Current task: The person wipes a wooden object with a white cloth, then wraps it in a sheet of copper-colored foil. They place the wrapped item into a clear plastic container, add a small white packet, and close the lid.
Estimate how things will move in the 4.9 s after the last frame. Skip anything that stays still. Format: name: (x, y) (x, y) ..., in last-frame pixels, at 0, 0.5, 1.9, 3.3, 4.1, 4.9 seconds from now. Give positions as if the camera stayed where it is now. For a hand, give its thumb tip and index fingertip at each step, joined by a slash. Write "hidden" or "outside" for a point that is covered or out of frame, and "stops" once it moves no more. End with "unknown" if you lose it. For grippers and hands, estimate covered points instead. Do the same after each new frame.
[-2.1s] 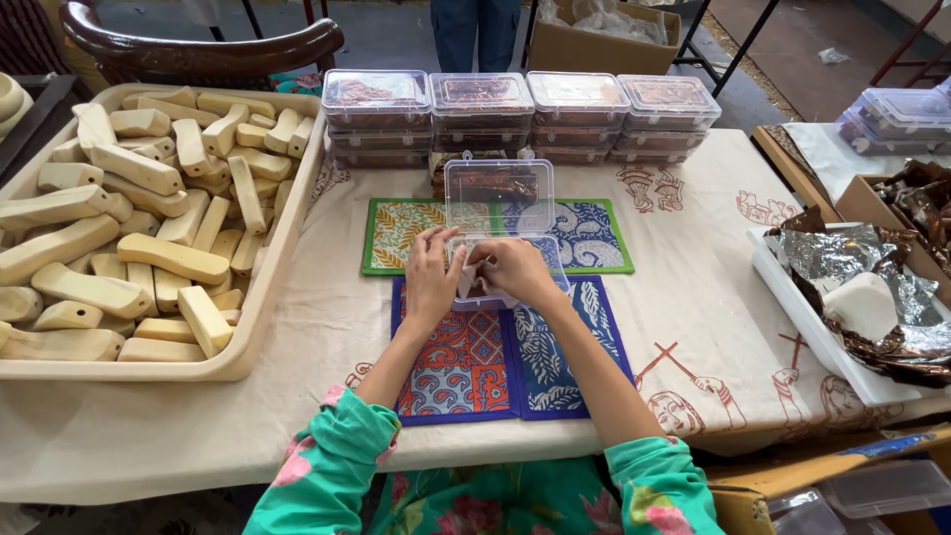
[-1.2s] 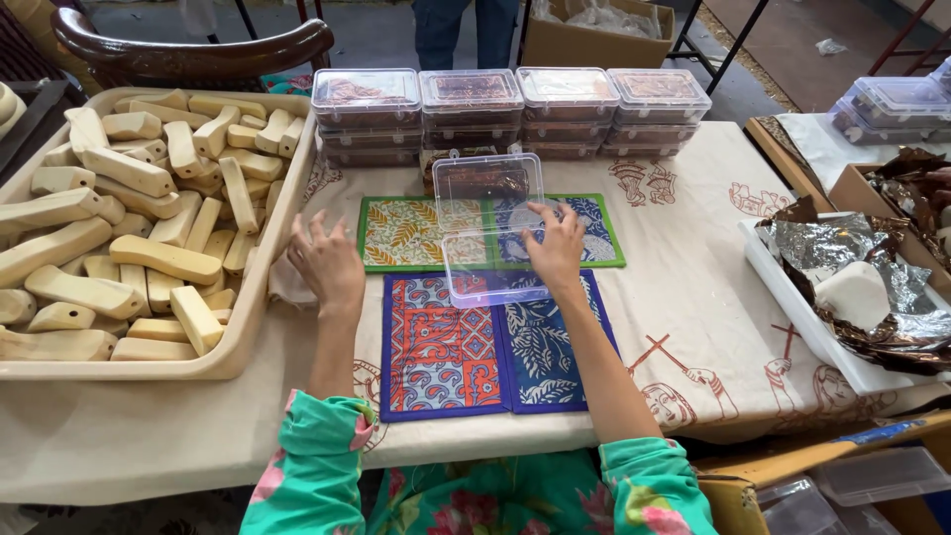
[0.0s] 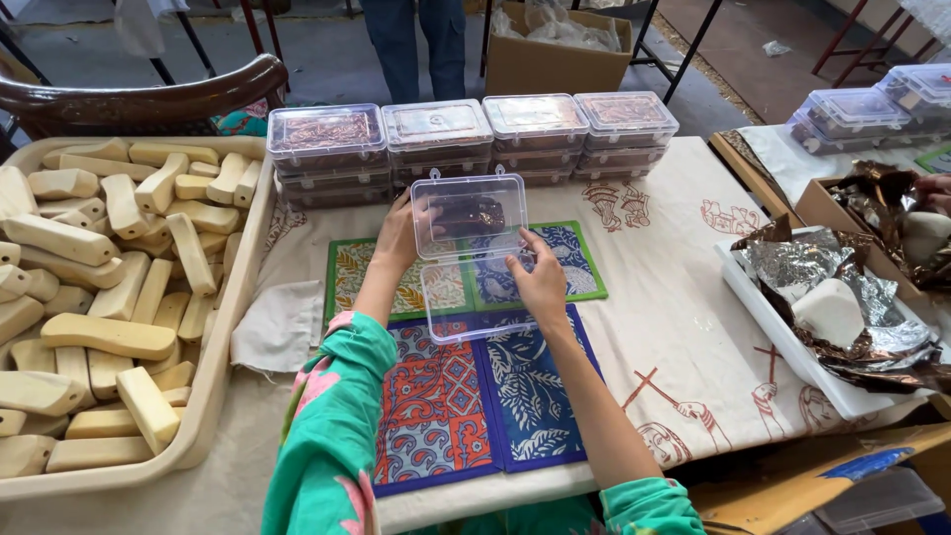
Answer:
copper foil-wrapped packet: (461, 220) (453, 228) (480, 282) (494, 306) (490, 316) (470, 318)
left hand: (441, 230)/(438, 211) (416, 228)/(426, 225) (451, 261)/(452, 260) (477, 285)/(465, 296) (474, 297)/(467, 296) (435, 305)/(424, 254)
right hand: (507, 259)/(524, 228) (514, 261)/(519, 234) (511, 250)/(496, 239) (521, 265)/(525, 245) (489, 283)/(494, 266) (480, 311)/(480, 297)

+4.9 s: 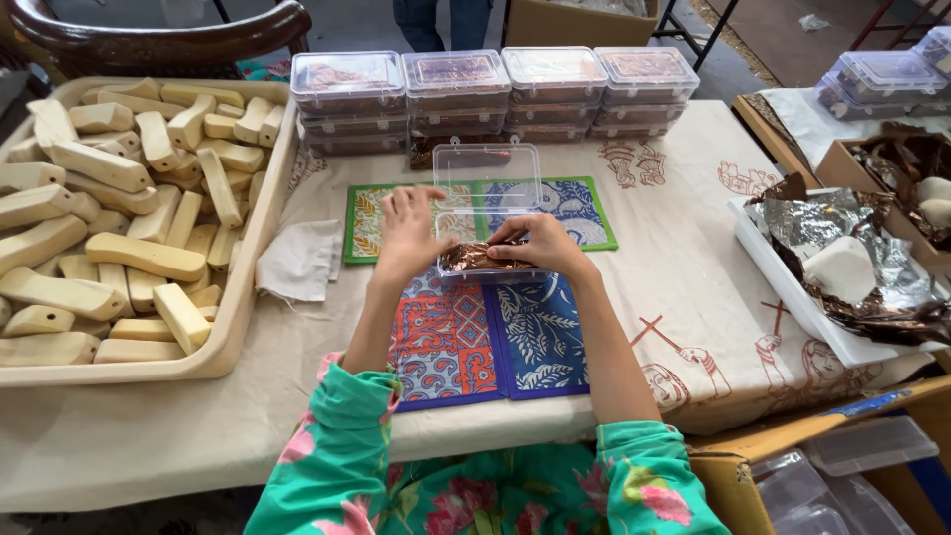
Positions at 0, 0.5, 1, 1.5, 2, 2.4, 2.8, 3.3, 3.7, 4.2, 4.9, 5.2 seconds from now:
clear plastic container with hinged lid: (489, 221) (491, 220) (491, 222) (491, 222) (492, 220) (490, 222) (489, 221) (490, 209) (493, 199) (491, 204) (491, 204) (489, 214)
copper foil-wrapped packet: (483, 259) (494, 259) (503, 255) (503, 257) (501, 255) (500, 257) (497, 257) (494, 249) (498, 232) (498, 231) (493, 238) (493, 252)
copper foil-wrapped packet: (459, 153) (459, 153) (459, 153) (459, 153) (459, 153) (459, 153) (459, 153) (459, 153) (459, 153) (462, 158) (406, 117) (433, 143)
left hand: (450, 250)/(440, 200) (507, 283)/(494, 240) (506, 281)/(488, 244) (506, 281)/(488, 245) (505, 282)/(487, 247) (505, 282)/(486, 246) (505, 282)/(484, 242) (423, 174)/(420, 160) (437, 171)/(443, 140) (450, 178)/(447, 140) (399, 154)/(379, 119) (440, 170)/(421, 152)
right hand: (492, 255)/(493, 243) (496, 255)/(495, 245) (526, 236)/(530, 232) (537, 251)/(525, 239) (540, 240)/(526, 222) (538, 235)/(525, 216) (525, 207)/(545, 181) (543, 209)/(538, 181) (541, 201)/(541, 174) (539, 202)/(539, 176) (530, 196)/(542, 177) (515, 186)/(529, 158)

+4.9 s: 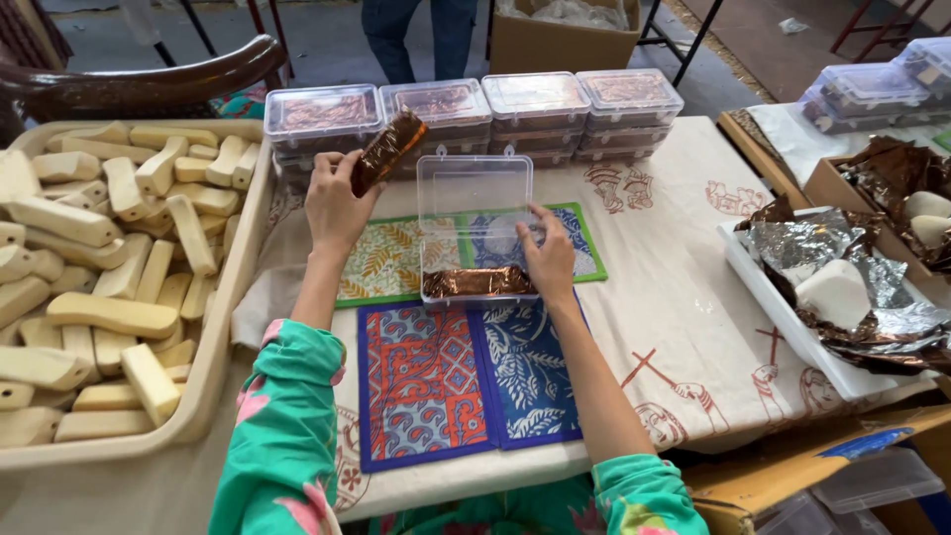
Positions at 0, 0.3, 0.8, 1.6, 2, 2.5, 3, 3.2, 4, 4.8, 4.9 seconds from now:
clear plastic container with hinged lid: (477, 238) (473, 255) (473, 255) (473, 255) (473, 255) (473, 255) (473, 255) (473, 255) (480, 255) stops
copper foil-wrapped packet: (477, 281) (474, 315) stops
copper foil-wrapped packet: (388, 152) (416, 179) (464, 214) (458, 222) (465, 248) (491, 230) (492, 251) stops
left hand: (383, 187)/(360, 153) (423, 207)/(404, 186) (465, 236)/(472, 227) (466, 237)/(466, 224) (418, 224)/(413, 215) (416, 226)/(411, 218) (468, 254)/(470, 240) (467, 253)/(469, 241) stops
right hand: (517, 226)/(530, 205) (500, 222)/(514, 191) (497, 224)/(486, 219) (492, 227)/(489, 207) (487, 240)/(481, 227) (518, 225)/(516, 211) (505, 239)/(499, 229) (503, 240)/(497, 230) (523, 252)/(517, 239) (525, 248)/(519, 243) (522, 242)/(518, 233)

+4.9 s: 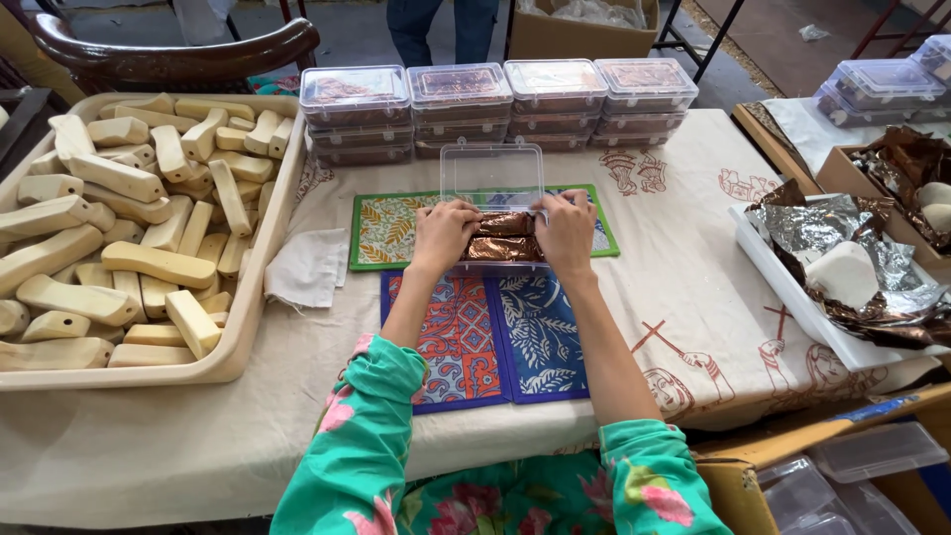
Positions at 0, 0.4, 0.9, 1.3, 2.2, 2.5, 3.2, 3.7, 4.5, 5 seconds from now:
white cloth: (306, 269) (306, 269) (306, 269) (306, 269) (306, 269) (306, 269) (306, 269) (306, 269) (519, 228) (491, 229)
clear plastic container with hinged lid: (495, 217) (490, 219) (491, 218) (488, 210) (495, 244) (500, 240) (500, 242) (488, 241) stops
copper foil-wrapped packet: (501, 250) (501, 250) (501, 250) (489, 251) (499, 251) (496, 246) (502, 247) (493, 250) (477, 253) (469, 255)
copper foil-wrapped packet: (501, 224) (482, 226) (481, 226) (478, 226) (492, 231) (495, 229) (498, 230) (486, 228) (472, 233) (465, 236)
left hand: (477, 222)/(479, 218) (454, 215)/(457, 206) (442, 214)/(450, 181) (433, 178)/(431, 181) (456, 230)/(467, 214) (496, 263)/(466, 211) (485, 289)/(470, 217) (395, 254)/(353, 206) (493, 213)/(483, 192) (441, 225)/(434, 212)
right hand: (532, 213)/(529, 204) (494, 232)/(495, 220) (495, 233)/(497, 221) (499, 222)/(508, 204) (521, 232)/(512, 198) (515, 240)/(501, 213) (521, 287)/(501, 217) (534, 243)/(522, 199) (525, 217)/(549, 173) (485, 216)/(500, 184)

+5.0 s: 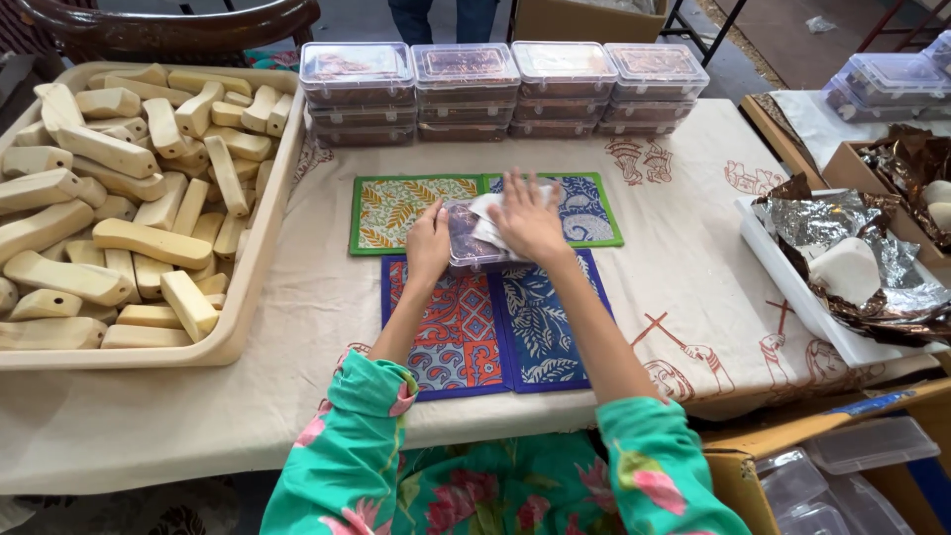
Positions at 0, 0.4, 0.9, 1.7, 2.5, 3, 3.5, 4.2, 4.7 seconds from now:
white cloth: (499, 220) (482, 233) (471, 219) (578, 201) (529, 206) (539, 211) (498, 221) (577, 200) (503, 204)
clear plastic container with hinged lid: (490, 235) (505, 231) (514, 229) (530, 227) (481, 201) (511, 217) (458, 183) (510, 213) (506, 245)
copper foil-wrapped packet: (478, 247) (503, 243) (535, 239) (530, 247) (489, 219) (524, 228) (475, 177) (527, 222) (521, 227)
copper foil-wrapped packet: (470, 224) (496, 220) (528, 215) (528, 212) (472, 189) (498, 214) (443, 188) (497, 210) (491, 216)
left hand: (445, 212)/(439, 199) (447, 211)/(442, 199) (447, 210)/(450, 212) (506, 232)/(485, 177) (421, 197)/(428, 201) (491, 219)/(475, 208) (442, 199)/(429, 195) (481, 215)/(470, 190) (508, 225)/(482, 181)
right hand: (492, 205)/(508, 172) (475, 225)/(480, 191) (461, 215)/(464, 181) (594, 177)/(573, 185) (545, 186)/(533, 184) (551, 185)/(537, 187) (506, 202)/(498, 199) (605, 188)/(586, 183) (524, 194)/(512, 191)

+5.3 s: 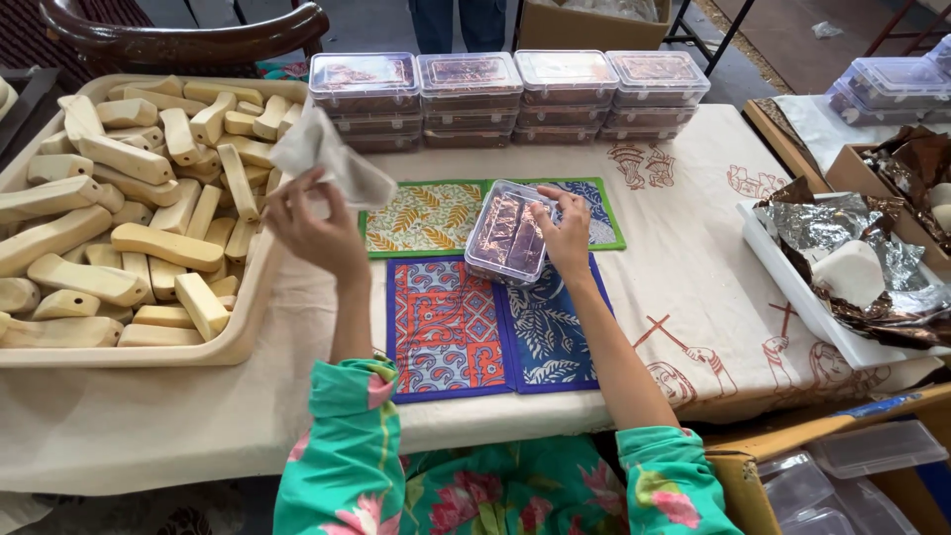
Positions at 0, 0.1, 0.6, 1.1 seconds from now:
white cloth: (330, 160) (313, 175) (287, 185) (287, 185)
left hand: (333, 181)/(325, 175) (318, 188)/(313, 172) (267, 190)/(226, 166) (485, 228)/(457, 230)
right hand: (534, 206)/(540, 190) (534, 209)/(541, 190) (532, 213)/(540, 192) (529, 220)/(568, 198)

